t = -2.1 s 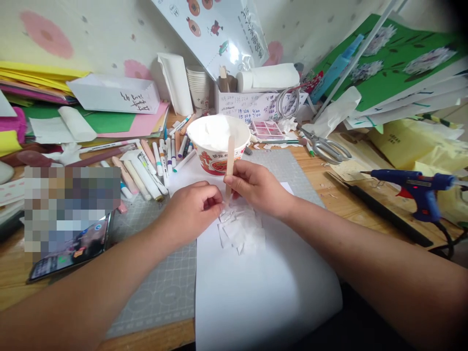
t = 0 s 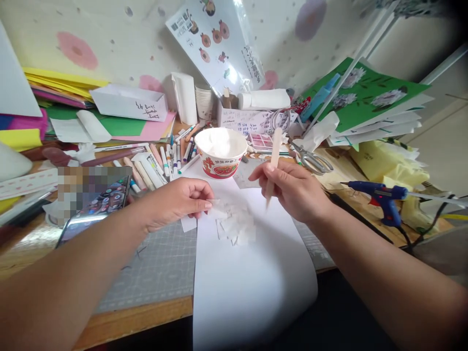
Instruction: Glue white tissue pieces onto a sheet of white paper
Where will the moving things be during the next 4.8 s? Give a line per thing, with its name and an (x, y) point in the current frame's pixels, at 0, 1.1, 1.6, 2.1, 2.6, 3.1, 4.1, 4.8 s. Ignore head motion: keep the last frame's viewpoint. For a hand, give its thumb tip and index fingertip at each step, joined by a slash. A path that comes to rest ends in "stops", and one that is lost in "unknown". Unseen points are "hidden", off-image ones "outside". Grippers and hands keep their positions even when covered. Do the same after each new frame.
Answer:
wooden craft stick: (273, 168) (236, 181) (241, 159) (224, 174) (215, 179) (218, 176) (282, 109) (250, 116)
left hand: (216, 206)/(211, 204) (208, 201)/(206, 208) (210, 212)/(210, 204) (207, 211)/(208, 218) (211, 211)/(210, 217) (212, 207)/(210, 212) (200, 193)/(203, 200) (198, 186)/(201, 189)
right hand: (264, 165)/(251, 182) (224, 193)/(228, 208) (228, 157)/(228, 178) (213, 179)/(220, 192) (209, 185)/(222, 195) (212, 183)/(219, 193) (261, 121)/(252, 135) (224, 140)/(226, 142)

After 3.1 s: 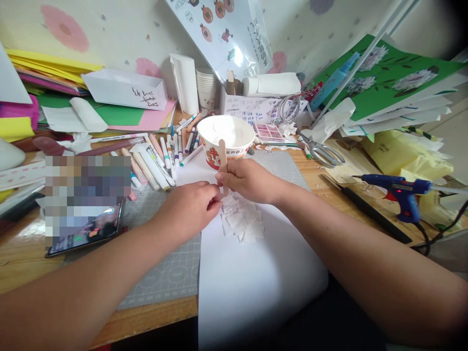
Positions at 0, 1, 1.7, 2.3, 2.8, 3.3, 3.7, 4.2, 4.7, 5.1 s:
wooden craft stick: (223, 168) (301, 84) (260, 97) (238, 103) (226, 100) (227, 108) (227, 102) (257, 136) (291, 173) (217, 166)
white tissue piece: hidden hidden hidden (230, 134) (209, 141) (202, 149) (206, 154) (215, 192) (224, 200) (224, 206)
left hand: (216, 201)/(214, 206) (203, 186)/(207, 193) (201, 178)/(205, 182) (207, 168)/(207, 159) (200, 156)/(198, 147) (189, 148)/(195, 159) (192, 153)/(199, 162) (202, 190)/(198, 203) (212, 208)/(207, 220) (215, 211)/(212, 220)
right hand: (216, 175)/(224, 186) (275, 101)/(262, 119) (229, 127)/(231, 129) (232, 122)/(233, 126) (213, 126)/(217, 133) (210, 144)/(208, 130) (210, 134)/(211, 126) (261, 172)/(256, 168) (276, 173)/(265, 190) (211, 180)/(223, 191)

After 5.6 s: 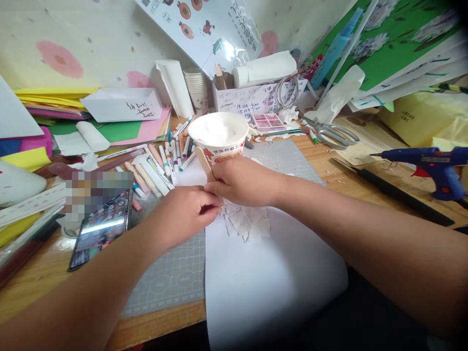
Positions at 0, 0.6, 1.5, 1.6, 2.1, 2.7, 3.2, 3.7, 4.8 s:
wooden craft stick: (206, 168) (207, 165) (250, 163) (249, 165) (245, 167) (252, 181) (322, 210) (251, 293) (222, 279)
white tissue piece: (246, 166) (246, 166) (246, 166) (246, 166) (244, 171) (212, 210) (232, 215) (232, 210) hidden
left hand: (216, 207)/(214, 216) (218, 205)/(214, 212) (201, 188)/(203, 190) (203, 188)/(205, 192) (206, 189)/(209, 195) (227, 207)/(232, 182) (218, 227)/(218, 233) (225, 214)/(224, 219) (218, 206)/(217, 207)
right hand: (209, 186)/(225, 195) (209, 180)/(222, 189) (254, 170)/(256, 171) (255, 167)/(257, 171) (254, 169)/(254, 173) (234, 207)/(250, 209) (291, 226)/(270, 236) (243, 273)/(226, 261) (230, 253)/(221, 246)

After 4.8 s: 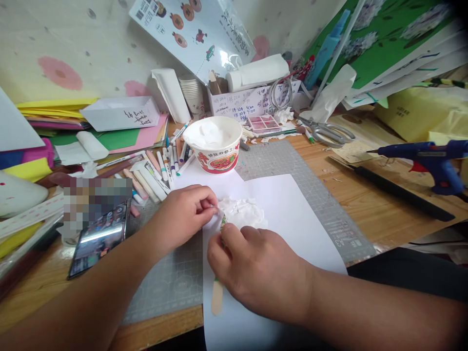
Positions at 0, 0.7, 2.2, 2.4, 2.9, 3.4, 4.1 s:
wooden craft stick: (218, 283) (236, 270) (278, 171) (292, 168) (270, 162) (278, 182) (263, 185)
white tissue piece: hidden hidden (228, 202) (212, 192) (236, 184) (240, 185) (240, 187)
left hand: (215, 209)/(214, 210) (212, 205)/(210, 209) (221, 205)/(217, 208) (207, 191)/(207, 194) (231, 187)/(231, 194) (234, 189)/(236, 193) (236, 197)/(234, 195)
right hand: (226, 256)/(218, 249) (240, 294)/(232, 286) (252, 185)/(249, 194) (287, 148)/(272, 176) (269, 147)/(264, 164) (259, 180)/(252, 181) (255, 191)/(249, 183)

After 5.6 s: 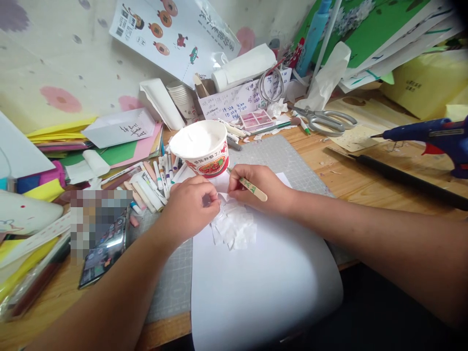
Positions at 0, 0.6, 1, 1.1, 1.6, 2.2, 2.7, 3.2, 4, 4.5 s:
wooden craft stick: (248, 185) (257, 163) (248, 174) (247, 175) (243, 175) (247, 176) (242, 175) (298, 126) hidden hidden
left hand: (214, 200)/(215, 206) (216, 200)/(217, 206) (213, 202)/(216, 207) (213, 202)/(216, 208) (215, 203)/(215, 207) (217, 204)/(222, 208) (213, 202)/(215, 207) (190, 174)/(195, 178) (141, 161)/(152, 161) (142, 162)/(153, 163)
right hand: (236, 195)/(234, 194) (240, 160)/(238, 179) (229, 178)/(234, 191) (229, 179)/(233, 192) (226, 184)/(230, 195) (231, 178)/(234, 191) (225, 187)/(230, 197) (272, 125)/(272, 153) (193, 147)/(195, 140) (195, 142)/(199, 135)

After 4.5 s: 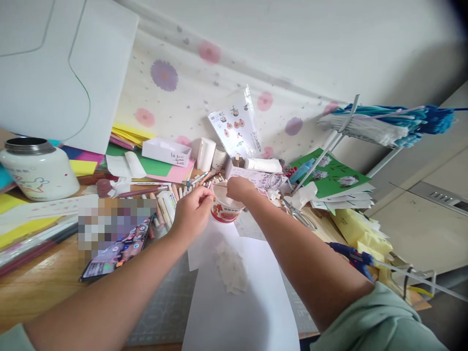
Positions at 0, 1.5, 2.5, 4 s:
wooden craft stick: hidden (269, 241) (275, 233) (249, 231)
white tissue piece: hidden (237, 246) (233, 234) (231, 245)
left hand: (211, 197)/(214, 200) (232, 247)/(229, 251) (232, 230)/(228, 236) (228, 250)/(223, 249)
right hand: (225, 192)/(228, 188) (255, 244)/(257, 251) (260, 232)/(258, 240) (237, 237)/(239, 243)

